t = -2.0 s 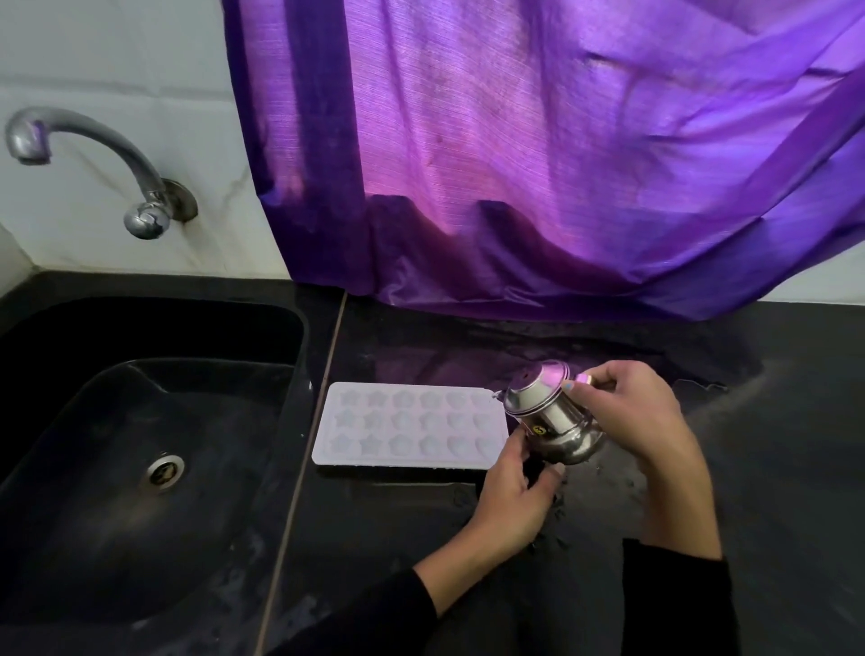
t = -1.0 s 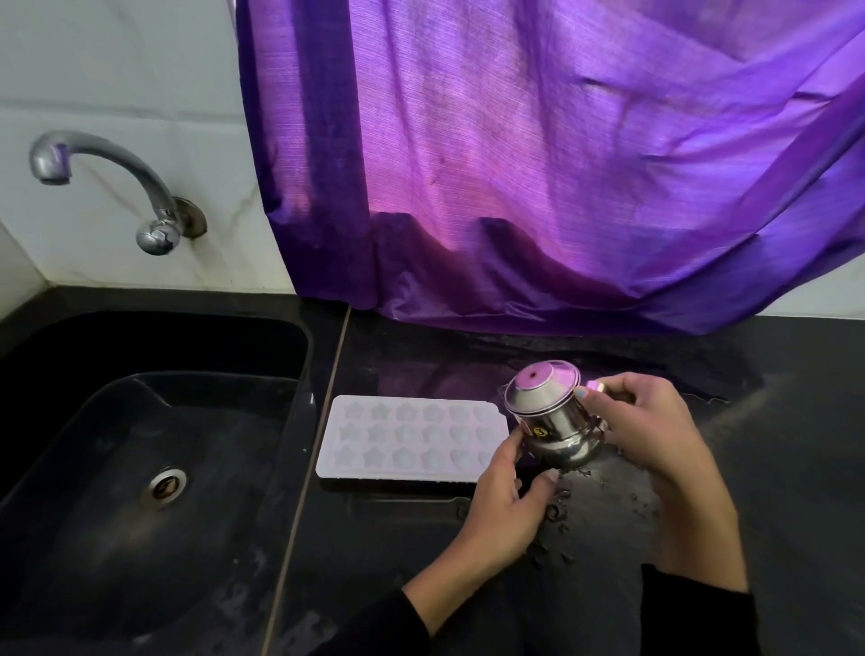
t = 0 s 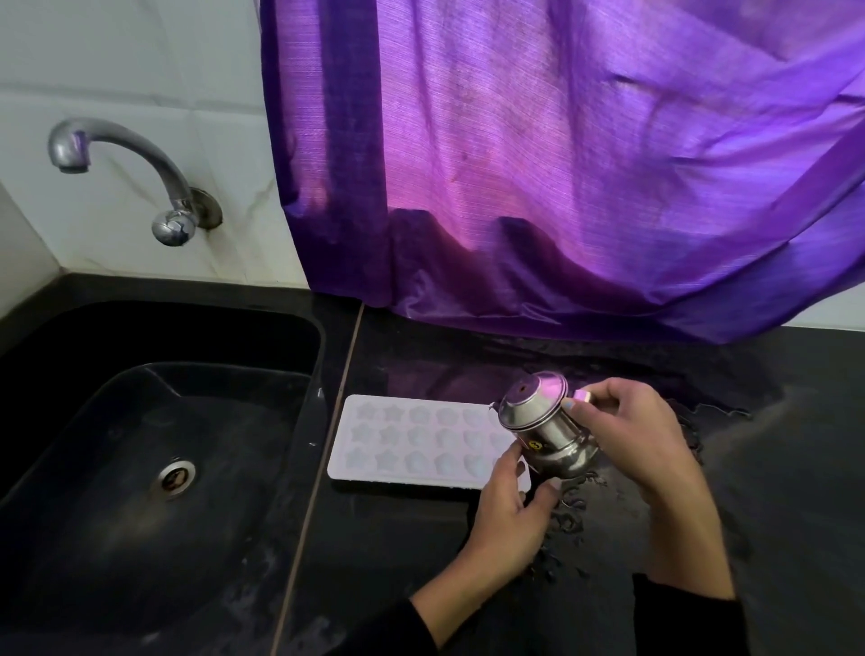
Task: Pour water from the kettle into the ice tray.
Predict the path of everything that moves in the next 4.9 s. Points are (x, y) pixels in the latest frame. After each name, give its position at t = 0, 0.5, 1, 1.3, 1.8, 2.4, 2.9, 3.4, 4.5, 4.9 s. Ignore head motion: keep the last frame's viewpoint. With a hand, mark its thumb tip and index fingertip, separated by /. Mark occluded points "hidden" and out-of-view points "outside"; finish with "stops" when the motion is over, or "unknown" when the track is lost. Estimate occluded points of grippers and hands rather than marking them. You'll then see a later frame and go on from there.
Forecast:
small steel kettle with lid: (547, 423) (546, 410) (522, 409) (519, 409) (508, 412) (515, 418) (519, 417) (494, 411) (482, 417) (482, 412)
left hand: (555, 477)/(535, 430) (549, 467)/(528, 418) (535, 467)/(513, 415) (532, 464)/(506, 415) (528, 464)/(501, 418) (531, 472)/(509, 426) (527, 471)/(508, 424) (515, 466)/(491, 418) (511, 470)/(492, 427) (500, 464)/(478, 419)
right hand: (560, 398)/(569, 405) (567, 392)/(572, 395) (538, 387)/(546, 396) (532, 389)/(543, 396) (518, 387)/(533, 396) (525, 390)/(537, 395) (528, 393)/(543, 403) (504, 387)/(518, 393) (492, 389)/(506, 394) (491, 388)/(505, 395)

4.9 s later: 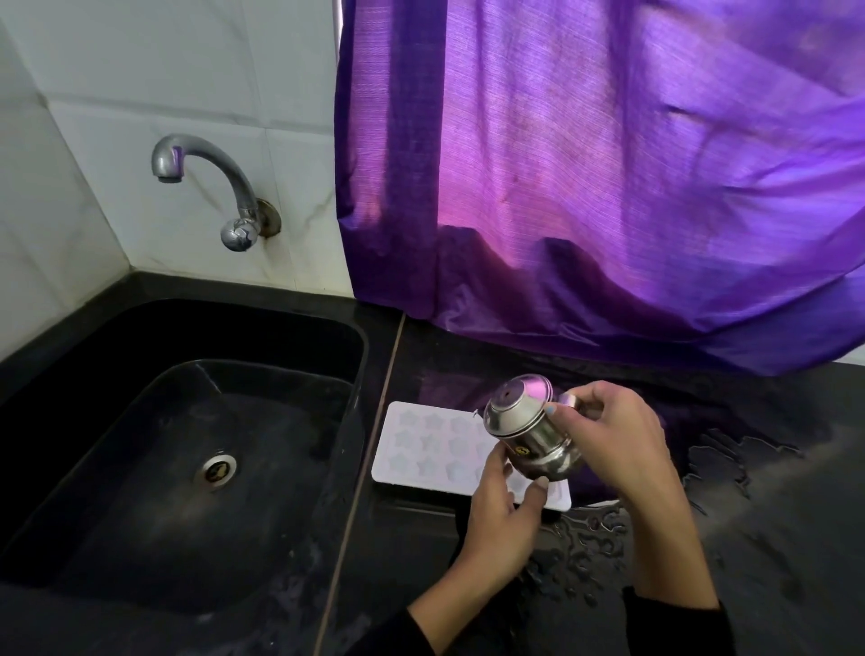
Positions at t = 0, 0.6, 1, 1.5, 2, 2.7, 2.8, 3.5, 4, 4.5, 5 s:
small steel kettle with lid: (530, 426) (498, 424) (494, 423) (496, 420) (464, 414) (463, 418) (464, 417) (590, 429) (642, 483) (645, 489) (638, 487)
left hand: (546, 479)/(523, 433) (496, 457)/(501, 429) (494, 456)/(503, 431) (488, 452)/(497, 428) (459, 445)/(461, 421) (456, 446)/(466, 426) (456, 446)/(461, 425) (549, 442)/(578, 440) (605, 493)/(631, 502) (611, 501)/(638, 504) (607, 499)/(629, 493)
right hand: (543, 402)/(556, 411) (510, 397)/(521, 404) (505, 396)/(514, 402) (507, 397)/(520, 404) (480, 388)/(486, 390) (477, 389)/(481, 391) (478, 390)/(484, 393) (610, 411)/(616, 417) (648, 448)/(668, 469) (661, 456)/(679, 479) (657, 454)/(679, 479)

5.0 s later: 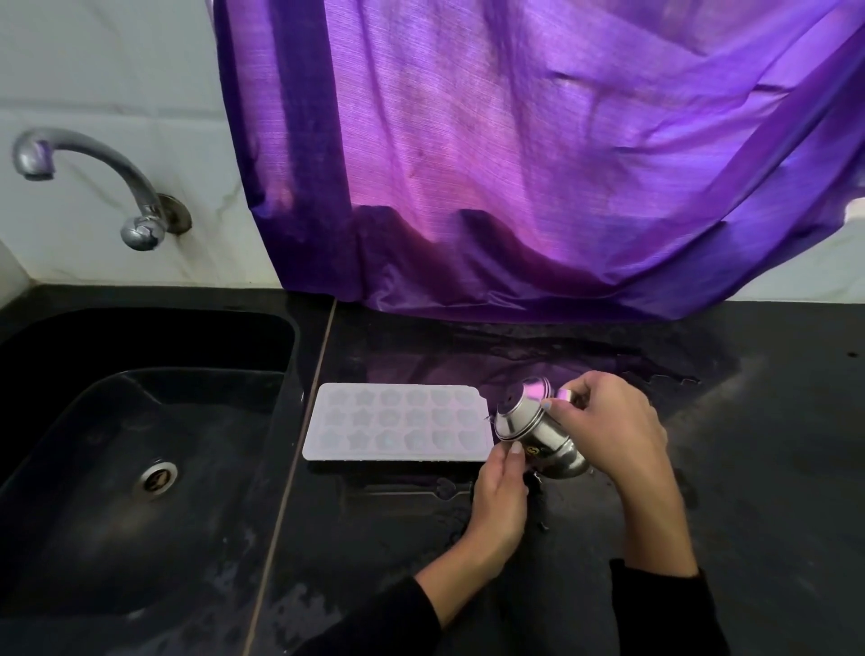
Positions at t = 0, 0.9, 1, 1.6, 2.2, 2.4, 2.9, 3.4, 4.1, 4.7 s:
small steel kettle with lid: (538, 426) (510, 418) (508, 418) (509, 417) (500, 403) (489, 401) (475, 407) (470, 409) (468, 401) (444, 403)
left hand: (517, 442)/(537, 434) (491, 442)/(514, 440) (489, 440)/(512, 440) (491, 442)/(514, 444) (478, 433)/(497, 417) (473, 434)/(493, 421) (467, 436)/(482, 421) (464, 438)/(480, 427) (455, 436)/(460, 416) (446, 438)/(456, 418)
right hand: (548, 393)/(564, 411) (516, 391)/(535, 401) (513, 389)/(533, 400) (511, 388)/(532, 400) (506, 381)/(526, 390) (495, 381)/(515, 387) (479, 382)/(498, 388) (473, 384)/(489, 390) (470, 381)/(490, 384) (448, 381)/(466, 381)

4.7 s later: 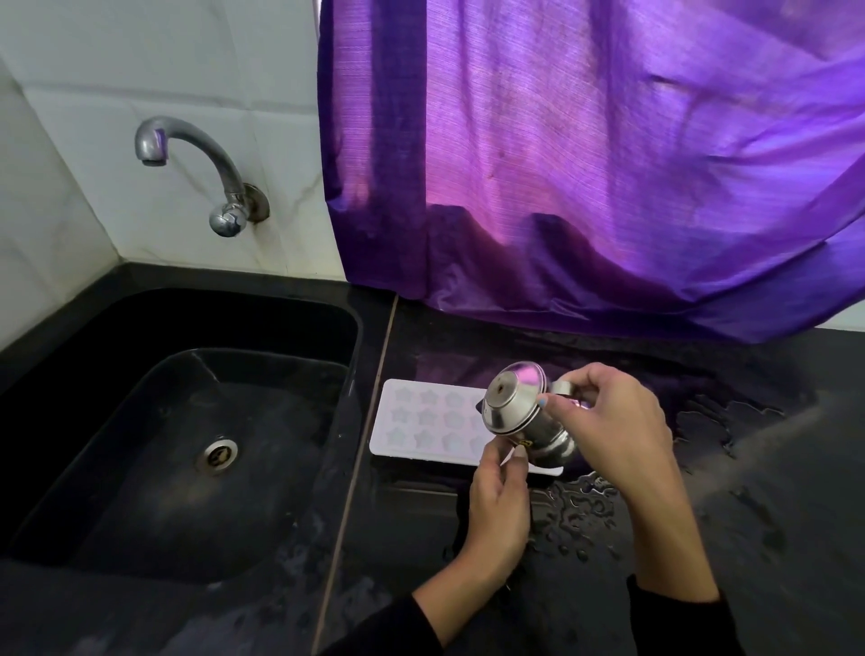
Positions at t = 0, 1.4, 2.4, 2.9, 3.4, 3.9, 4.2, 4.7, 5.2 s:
small steel kettle with lid: (526, 413) (511, 412) (477, 410) (476, 409) (480, 401) (446, 399) (438, 400) (440, 401) (456, 385)
left hand: (523, 448)/(533, 429) (509, 447)/(522, 428) (489, 446)/(503, 431) (489, 445)/(502, 429) (479, 438)/(485, 416) (459, 438)/(466, 418) (455, 443)/(464, 420) (456, 445)/(467, 426) (449, 419)/(443, 393)
right hand: (538, 391)/(556, 393) (528, 393)/(542, 393) (488, 389)/(503, 386) (487, 391)/(502, 386) (492, 386)/(509, 384) (458, 383)/(470, 381) (449, 385)/(459, 382) (451, 384)/(461, 381) (479, 372)/(488, 378)

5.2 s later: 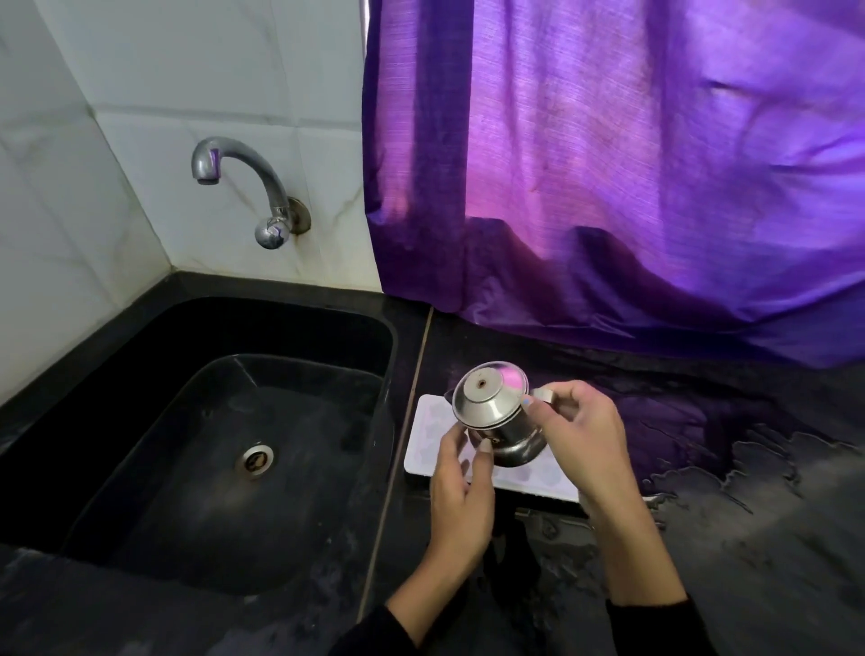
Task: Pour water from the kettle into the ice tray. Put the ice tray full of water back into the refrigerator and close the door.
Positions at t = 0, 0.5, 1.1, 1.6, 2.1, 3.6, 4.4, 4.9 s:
small steel kettle with lid: (499, 411) (514, 394) (528, 325) (518, 312) (516, 312) (514, 326) hidden hidden
white ice tray: (503, 471) (503, 471) (503, 471) (503, 471) (503, 471) (458, 446) outside outside
left hand: (487, 442)/(481, 414) (473, 398)/(467, 375) (497, 322)/(488, 310) (490, 309)/(479, 301) (490, 307)/(477, 302) (368, 441)/(376, 439) outside unknown
right hand: (521, 396)/(530, 403) (543, 404)/(549, 401) (547, 337)/(553, 330) (535, 325)/(539, 317) (534, 320)/(538, 315) (538, 423)/(539, 430) (210, 570)/(214, 568) outside

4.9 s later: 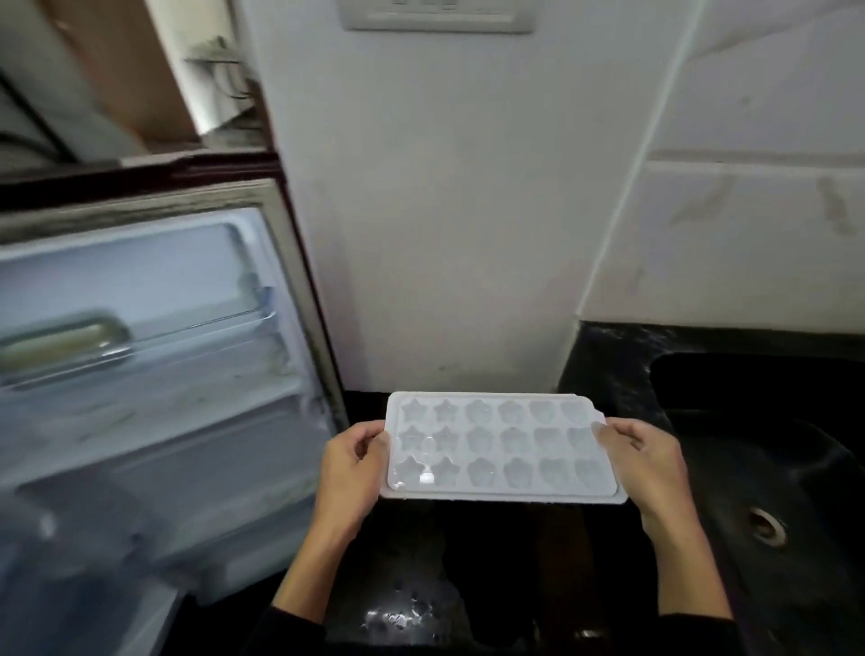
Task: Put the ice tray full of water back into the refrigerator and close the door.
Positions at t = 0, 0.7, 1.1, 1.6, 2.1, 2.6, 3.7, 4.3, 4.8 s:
white ice tray: (499, 445) (144, 557) outside outside outside outside outside stops
left hand: (382, 438)/(401, 428) outside outside outside outside outside outside outside outside
right hand: (596, 422)/(597, 421) (222, 470)/(221, 456) outside outside outside outside outside outside outside

